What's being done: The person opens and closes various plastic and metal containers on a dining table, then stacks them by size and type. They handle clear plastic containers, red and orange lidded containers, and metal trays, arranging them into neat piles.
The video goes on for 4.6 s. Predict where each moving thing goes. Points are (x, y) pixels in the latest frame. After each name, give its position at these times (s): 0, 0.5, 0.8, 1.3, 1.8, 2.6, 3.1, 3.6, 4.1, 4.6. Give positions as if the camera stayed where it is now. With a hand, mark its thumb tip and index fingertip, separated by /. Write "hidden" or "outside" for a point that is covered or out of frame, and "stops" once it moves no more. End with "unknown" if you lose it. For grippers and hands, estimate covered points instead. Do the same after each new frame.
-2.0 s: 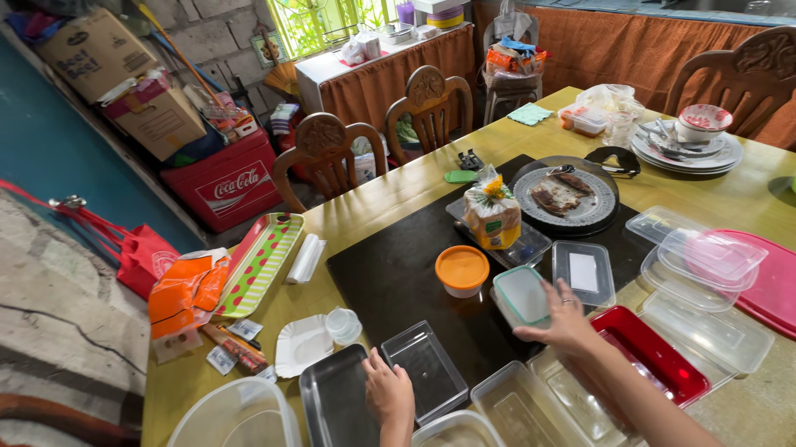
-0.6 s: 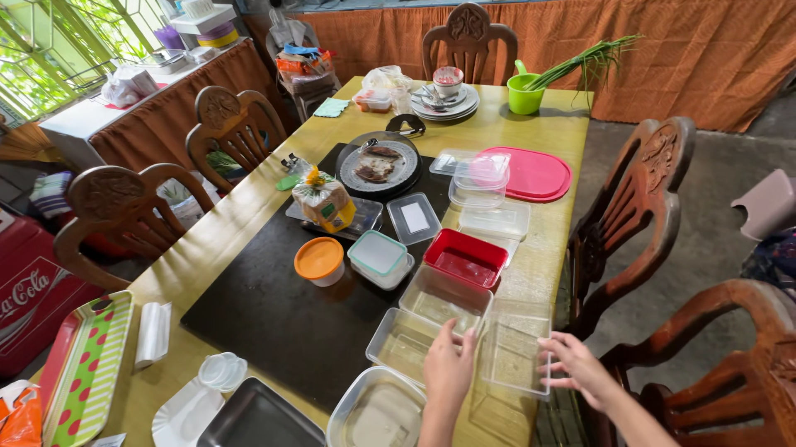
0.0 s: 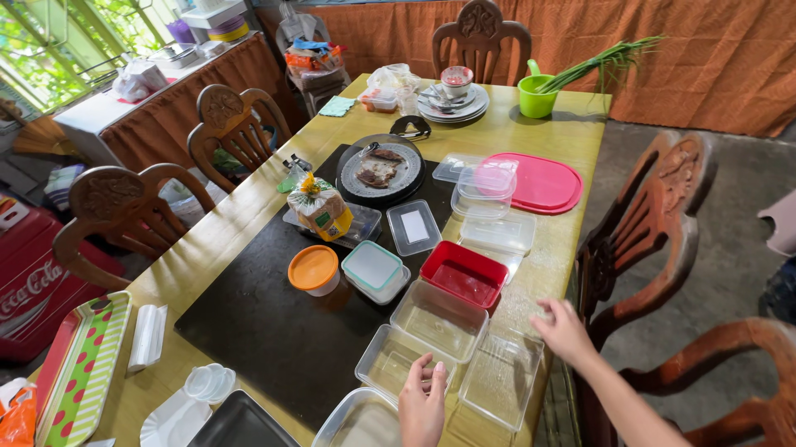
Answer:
clear rigid rectangular box: (501, 376) (501, 376) (501, 376) (501, 376) (501, 376) (496, 360) (500, 361) (500, 362) (500, 368) (498, 378)
clear rigid flat lid: (504, 263) (514, 264) (544, 277) (560, 290) (498, 376) (501, 378) (501, 377) (502, 374) (503, 379) (495, 384)
left hand: (440, 366)/(431, 356) (446, 358)/(437, 351) (457, 357)/(449, 350) (492, 350)/(489, 338) (469, 379)/(460, 355) (479, 408)/(456, 391) (483, 403)/(459, 388) (467, 391)/(461, 393) (466, 392)/(450, 391) (466, 391)/(461, 394)
right hand: (532, 318)/(539, 304) (528, 295)/(527, 285) (563, 300)/(570, 296) (601, 306)/(600, 293) (530, 410)/(530, 388) (522, 335)/(527, 326) (527, 333)/(528, 324) (527, 333)/(527, 327) (515, 340)/(515, 322) (482, 360)/(502, 327)

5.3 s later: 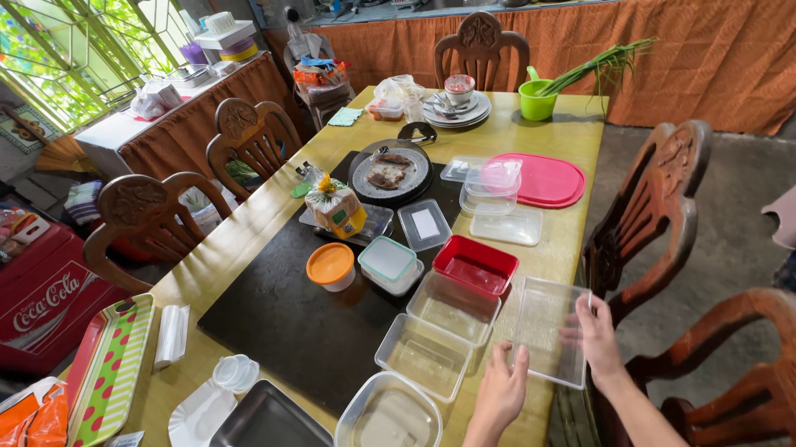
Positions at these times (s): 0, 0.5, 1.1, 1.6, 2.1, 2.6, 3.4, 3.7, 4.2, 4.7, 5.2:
clear rigid rectangular box: (550, 333) (424, 283) (344, 309) (341, 306) (341, 306) (341, 306) (388, 283) (391, 278) stops
clear rigid flat lid: (552, 329) (421, 276) (343, 303) (338, 302) (338, 302) (338, 302) (395, 282) (398, 277) stops
stacked small white containers with teal-rimmed lid: (388, 262) (388, 262) (388, 262) (392, 258) (368, 246) (335, 292) (368, 252) (373, 245) stops
red rectangular container: (475, 264) (475, 264) (475, 264) (475, 264) (475, 264) (475, 264) (475, 264) (475, 264) (475, 264) (479, 266) (508, 268)
left hand: (521, 351)/(502, 344) (408, 301)/(414, 309) (346, 318)/(355, 333) (360, 277)/(355, 281) (353, 257)/(360, 262) (321, 316)/(327, 317) (355, 278)/(368, 280) (357, 275)/(366, 278) (380, 315)/(386, 311) (446, 362)/(446, 359) (474, 349)/(475, 345)
right hand: (578, 300)/(574, 299) (489, 239)/(480, 246) (415, 239)/(415, 241) (392, 240)/(404, 247) (380, 239)/(385, 240) (346, 281)/(349, 283) (407, 227)/(404, 230) (437, 245)/(436, 246) (469, 289)/(464, 287) (510, 282)/(507, 277) (524, 300)/(521, 298)

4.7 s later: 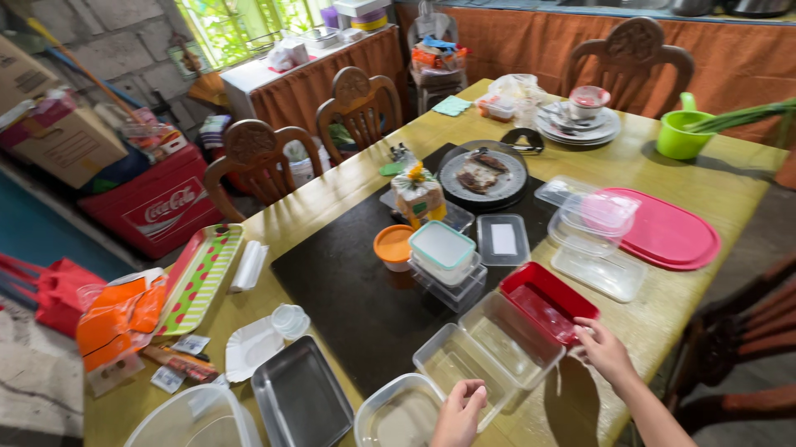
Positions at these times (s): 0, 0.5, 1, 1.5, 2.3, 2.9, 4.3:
red rectangular container: (547, 303) (585, 319) (583, 302) (583, 302) (583, 302) (583, 302) (614, 361)
clear lid with red checkered label: (502, 240) (502, 240) (502, 240) (503, 236) (567, 277) (597, 334) (593, 363)
left hand: (482, 389)/(483, 385) (517, 389)/(519, 385) (485, 374)/(486, 369) (462, 358)/(462, 354) (524, 343)/(531, 347) (573, 347)/(575, 333) (574, 366)/(567, 325)
right hand: (579, 331)/(576, 324) (589, 357)/(586, 353) (533, 285)/(535, 280) (516, 276)/(513, 261) (573, 310)/(577, 308) (638, 361)/(639, 348) (630, 388)/(631, 391)

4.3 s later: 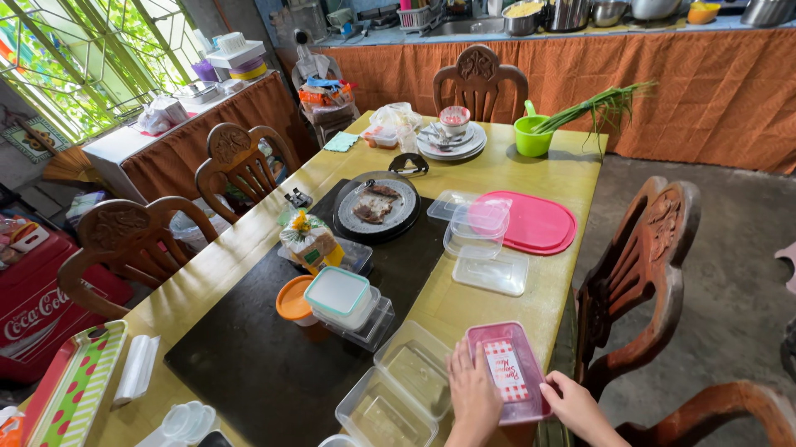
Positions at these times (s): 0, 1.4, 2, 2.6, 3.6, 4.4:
red rectangular container: (507, 374) (504, 357) (500, 362) (505, 383) (501, 399) (474, 357)
clear lid with red checkered label: (506, 371) (504, 356) (501, 357) (504, 378) (500, 394) (474, 354)
left hand: (488, 383)/(473, 343) (506, 351)/(485, 319) (508, 375)/(490, 347) (474, 325)/(464, 329) (457, 353)/(471, 368) (449, 366)/(457, 359)
right hand: (542, 385)/(544, 386) (508, 355)/(517, 333) (516, 361)/(519, 334) (533, 358)/(528, 360) (531, 334)/(507, 359) (517, 353)/(493, 362)

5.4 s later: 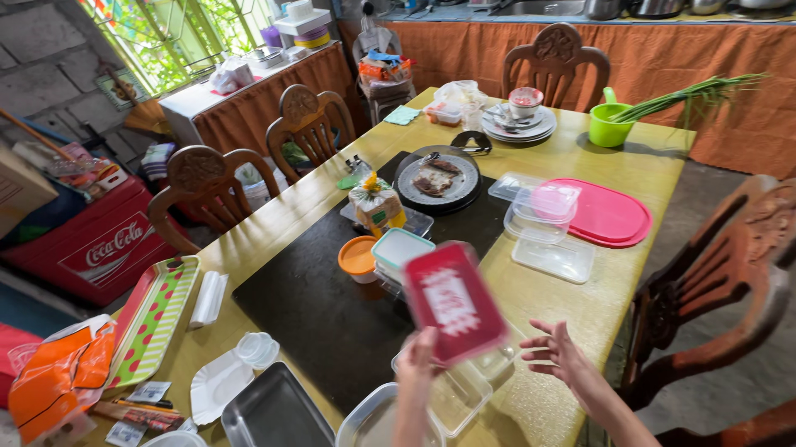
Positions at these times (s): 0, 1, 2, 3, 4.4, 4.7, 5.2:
red rectangular container: (453, 303) (375, 314) stops
clear lid with red checkered label: (450, 302) (374, 311) stops
round tub with orange lid: (359, 256) (359, 256) (362, 213) (397, 234) stops
translucent rectangular lid: (553, 256) (553, 256) (553, 256) (553, 256) (542, 322) (538, 328) (527, 341)
clear rectangular plastic tub: (498, 351) (498, 351) (467, 320) (483, 318) (504, 357) (514, 363) (506, 363)
left hand: (428, 332)/(432, 330) (355, 285)/(336, 286) (336, 225)/(342, 240) (460, 306)/(442, 297) (535, 411)/(529, 397) (531, 410)/(537, 406) (524, 409)/(532, 404)
right hand: (561, 322)/(533, 326) (547, 326)/(531, 337) (509, 313)/(501, 315) (555, 300)/(564, 288) (576, 320)/(580, 307) (587, 323)/(587, 323) (564, 331)/(576, 320)

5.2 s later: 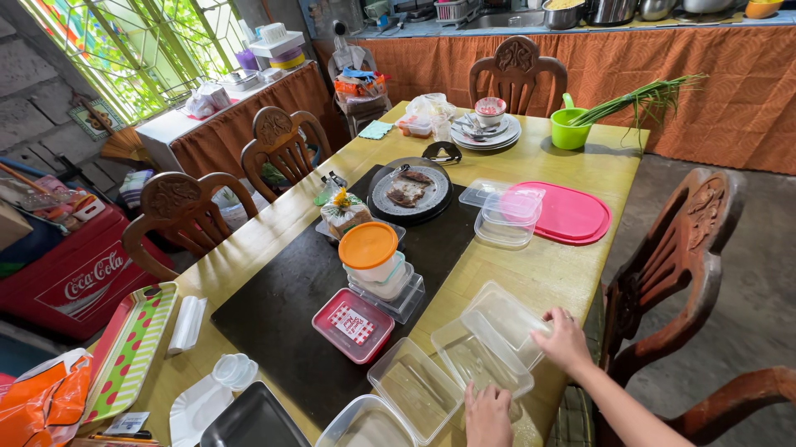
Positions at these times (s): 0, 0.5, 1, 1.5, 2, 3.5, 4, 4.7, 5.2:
translucent rectangular lid: (500, 341) (492, 311) (469, 338) (495, 353) (508, 371) (507, 367) (520, 319) (514, 277) (514, 275)
clear rectangular plastic tub: (479, 364) (468, 347) (468, 351) (494, 363) (507, 380) (505, 374) (508, 372) (506, 366) (495, 363)
left hand: (498, 408)/(506, 402) (505, 379)/(500, 373) (423, 329)/(419, 320) (449, 337)/(446, 335) (488, 331)/(486, 319) (477, 322)/(479, 321) (467, 320)/(466, 321) (471, 340)/(465, 335) (459, 334)/(456, 330)
right hand: (533, 329)/(544, 317) (515, 331)/(507, 311) (473, 376)/(464, 350) (485, 390)/(485, 361) (524, 363)/(534, 344) (540, 349)/(544, 354) (558, 316)/(555, 324) (529, 296)/(533, 293) (556, 312)/(560, 314)

